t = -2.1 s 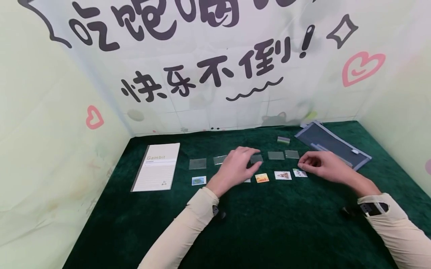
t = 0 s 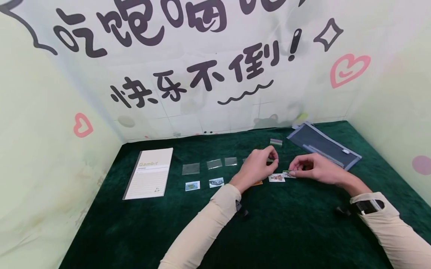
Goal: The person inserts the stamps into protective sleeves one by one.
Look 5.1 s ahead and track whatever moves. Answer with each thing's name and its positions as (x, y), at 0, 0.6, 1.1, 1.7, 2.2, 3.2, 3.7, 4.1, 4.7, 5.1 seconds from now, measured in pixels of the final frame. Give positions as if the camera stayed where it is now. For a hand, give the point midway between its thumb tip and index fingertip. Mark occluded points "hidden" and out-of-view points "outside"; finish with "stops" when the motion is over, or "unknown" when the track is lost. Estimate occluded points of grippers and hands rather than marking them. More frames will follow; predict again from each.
white and green panda stamp: (289, 174) (263, 171) (260, 169) (259, 174) (256, 177) (259, 176) (258, 176) stops
clear plastic sleeve: (272, 160) (251, 172) (245, 174) stops
left hand: (279, 160) (252, 170) (245, 174) (246, 177) stops
right hand: (294, 172) (269, 170) (265, 169) (264, 173) (262, 177) (264, 175) (264, 175) stops

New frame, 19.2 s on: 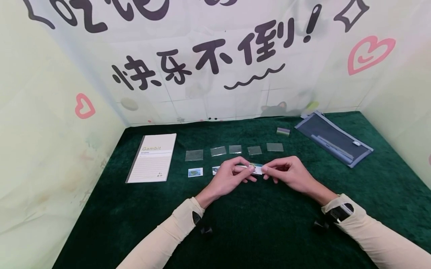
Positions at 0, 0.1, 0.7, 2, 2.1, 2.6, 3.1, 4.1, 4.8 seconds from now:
white and green panda stamp: (256, 170) (256, 170) (256, 170) (258, 173) (259, 173) (276, 164) (301, 163) stops
clear plastic sleeve: (253, 169) (253, 169) (253, 170) (256, 172) (258, 172) (275, 163) (300, 163) stops
left hand: (254, 170) (255, 171) (255, 170) (258, 173) (259, 171) (275, 160) (298, 160) (285, 150) (278, 147)
right hand: (266, 169) (266, 169) (266, 171) (264, 171) (265, 170) (283, 160) (303, 159) (290, 164) (288, 164)

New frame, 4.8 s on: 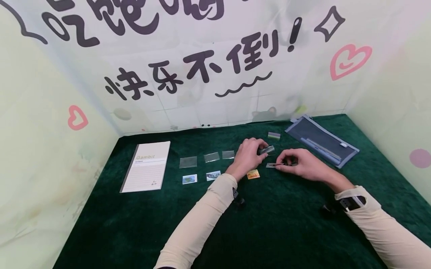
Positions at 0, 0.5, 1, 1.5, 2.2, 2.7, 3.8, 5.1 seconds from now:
white stamp with reddish figure: (273, 165) (268, 162) (250, 172) (249, 175) (248, 174) (249, 172) (250, 176) (246, 180)
clear plastic sleeve: (267, 150) (251, 158) (234, 177) stops
left hand: (269, 150) (262, 158) (242, 175) (238, 177) stops
right hand: (279, 167) (273, 162) (254, 170) (253, 174) (254, 172) (254, 171) (254, 175) (251, 180)

